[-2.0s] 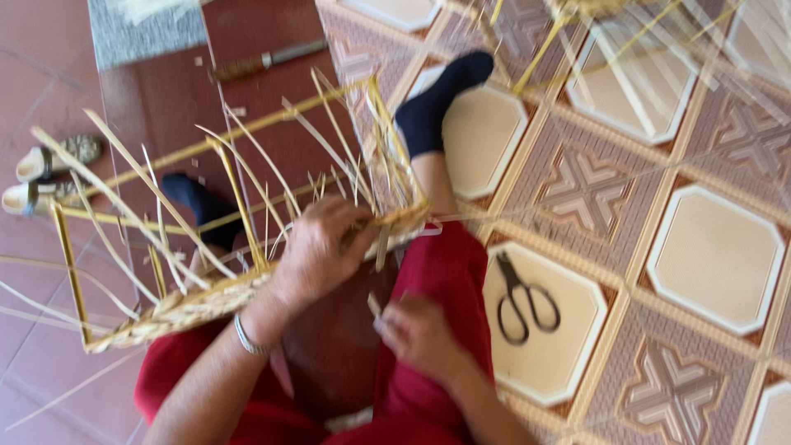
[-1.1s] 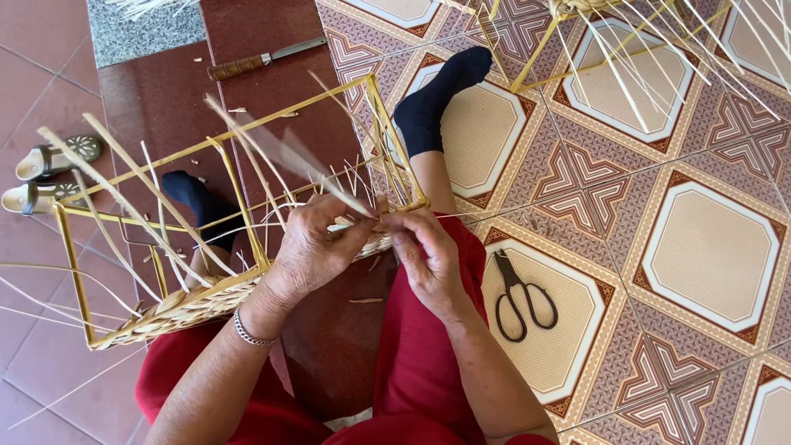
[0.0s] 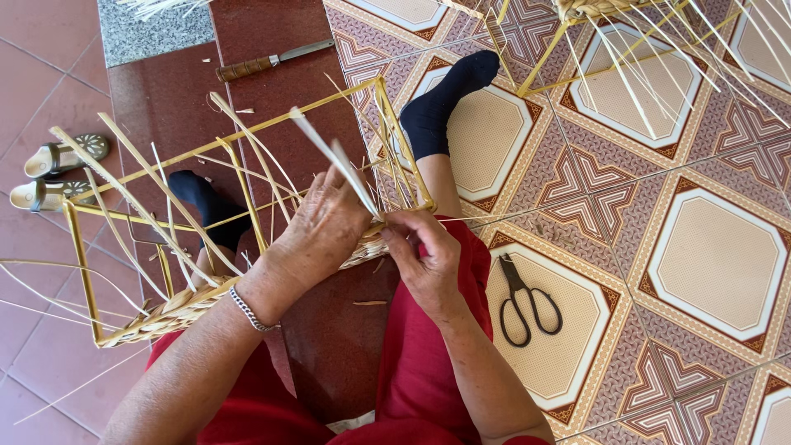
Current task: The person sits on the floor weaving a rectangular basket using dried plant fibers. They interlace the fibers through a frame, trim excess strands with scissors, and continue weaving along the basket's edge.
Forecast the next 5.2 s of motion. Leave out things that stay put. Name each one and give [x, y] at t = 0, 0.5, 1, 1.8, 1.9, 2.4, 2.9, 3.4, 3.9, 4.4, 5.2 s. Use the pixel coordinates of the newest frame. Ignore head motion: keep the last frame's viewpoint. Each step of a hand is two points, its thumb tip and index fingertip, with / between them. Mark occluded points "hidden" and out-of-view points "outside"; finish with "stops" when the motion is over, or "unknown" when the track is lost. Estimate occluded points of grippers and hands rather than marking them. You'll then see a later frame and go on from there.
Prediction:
partly woven rectangular basket with yellow frame: [251, 222] [249, 224] [251, 224] [253, 227] [253, 225] [249, 223] [246, 224] [251, 220] [253, 221] [257, 217] [267, 224]
left hand: [347, 207]/[359, 206] [372, 211]/[385, 214] [378, 219]/[374, 214] [382, 224]/[375, 220] [382, 225]/[374, 221] [367, 230]/[381, 217] [382, 212]/[382, 204] [390, 217]/[387, 200] [393, 215]/[377, 212] [384, 204]/[369, 195] [160, 333]/[159, 317]
right hand: [383, 233]/[389, 222] [380, 233]/[394, 238] [381, 228]/[396, 232] [381, 234]/[389, 233] [380, 234]/[389, 233] [387, 241]/[395, 243] [399, 233]/[403, 229] [381, 232]/[383, 239] [371, 234]/[378, 244] [413, 233]/[412, 232] [450, 200]/[449, 194]

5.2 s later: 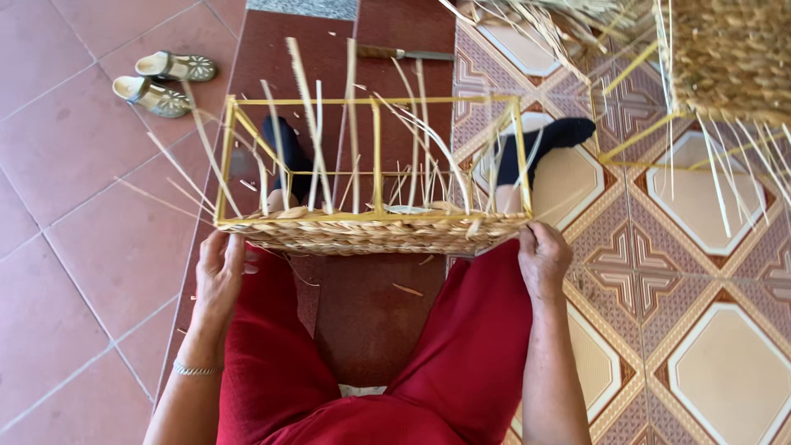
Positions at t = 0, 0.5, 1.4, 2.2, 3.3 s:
partly woven rectangular basket with yellow frame: [374, 185] [367, 188] [356, 172] [366, 170] [365, 179]
left hand: [238, 242]/[236, 229] [236, 257]/[222, 243] [280, 220]/[279, 202] [281, 224]/[280, 219] [190, 225]/[232, 215]
right hand: [526, 231]/[528, 225] [541, 244]/[556, 233] [307, 219]/[306, 205] [318, 219]/[320, 214] [498, 231]/[511, 204]

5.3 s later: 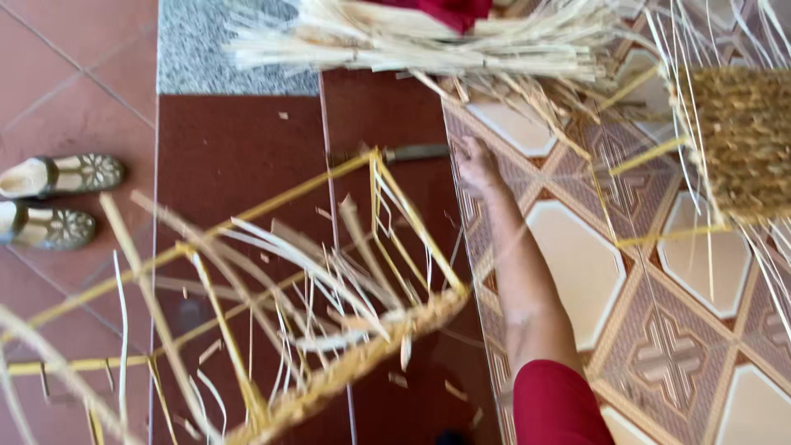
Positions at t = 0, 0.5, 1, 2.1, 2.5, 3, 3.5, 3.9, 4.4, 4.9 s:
partly woven rectangular basket with yellow frame: hidden hidden [194, 352] [410, 381] outside stops
long flat tan fiber strand: [447, 99] [429, 106] [482, 171] outside outside outside outside outside outside outside
thin tan fiber strand: hidden hidden hidden [619, 248] [605, 284] [562, 343] [555, 306] stops
right hand: [454, 147]/[462, 131] [450, 144]/[450, 114] [503, 194]/[506, 192] [681, 438]/[683, 418] outside outside [637, 430]/[624, 417] [564, 393]/[530, 398] [618, 397]/[562, 382] [611, 329]/[576, 342]

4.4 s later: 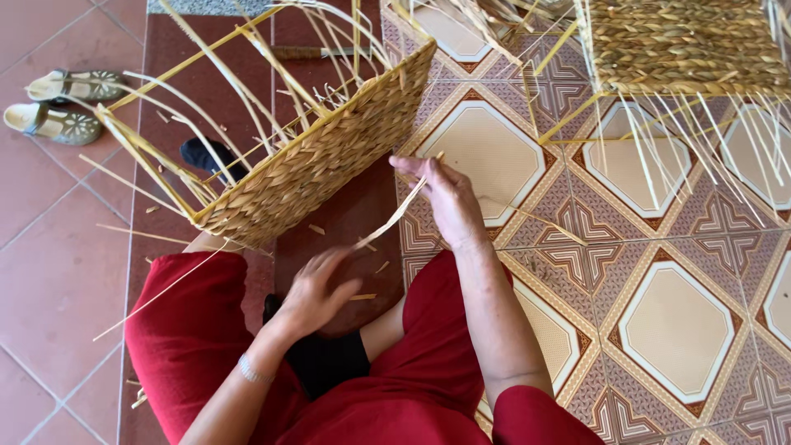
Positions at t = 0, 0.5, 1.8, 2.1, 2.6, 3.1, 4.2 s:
partly woven rectangular basket with yellow frame: [282, 130] [282, 130] [282, 130] [266, 82] [283, 88] [285, 91] [290, 89]
long flat tan fiber strand: [402, 208] [412, 206] [367, 248] [338, 221] [314, 202] [316, 204] [341, 235]
left hand: [353, 285]/[345, 251] [399, 217]/[400, 239] [286, 268]/[283, 264] [202, 214]/[190, 200] [209, 206]/[204, 187] [205, 197]/[211, 187] [209, 204]/[215, 188]
right hand: [435, 161]/[406, 163] [458, 136]/[437, 152] [295, 269]/[281, 245] [265, 220]/[258, 210] [226, 201]/[211, 190] [227, 208]/[209, 196] [229, 211]/[211, 197]

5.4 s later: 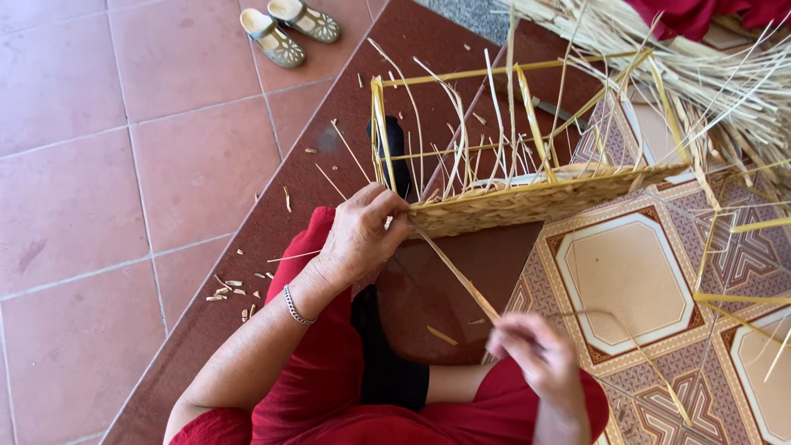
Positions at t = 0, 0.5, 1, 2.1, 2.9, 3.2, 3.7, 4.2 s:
partly woven rectangular basket with yellow frame: [525, 148] [549, 190] [532, 168] [530, 164] stops
long flat tan fiber strand: [476, 294] [511, 273] hidden [397, 314] [318, 296] [299, 278] [304, 274] [308, 285]
left hand: [401, 214]/[402, 207] [422, 246]/[432, 227] [448, 243]/[454, 230] [402, 228]/[404, 210] [408, 211]/[415, 201] [408, 215]/[415, 206] [411, 215]/[418, 201] [399, 221]/[414, 180]
right hand: [503, 333]/[501, 324] [560, 276]/[554, 275] unknown

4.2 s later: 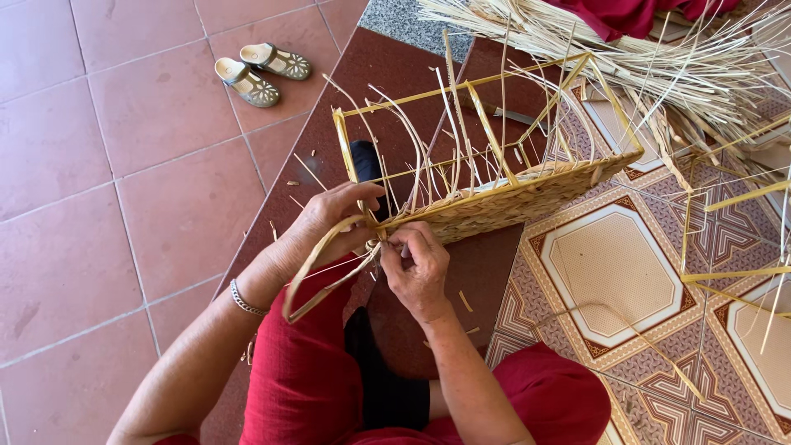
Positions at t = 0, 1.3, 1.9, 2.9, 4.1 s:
long flat tan fiber strand: [289, 303] [454, 303] [486, 276] [329, 309] [422, 275]
left hand: [371, 230]/[380, 190] [372, 233]/[373, 209] [367, 232]/[375, 214] [362, 192]/[365, 179] [393, 220]/[392, 213]
right hand: [389, 241]/[394, 243] [382, 265]/[389, 264] [542, 301]/[535, 287] [406, 245]/[405, 232] [399, 246]/[401, 232]

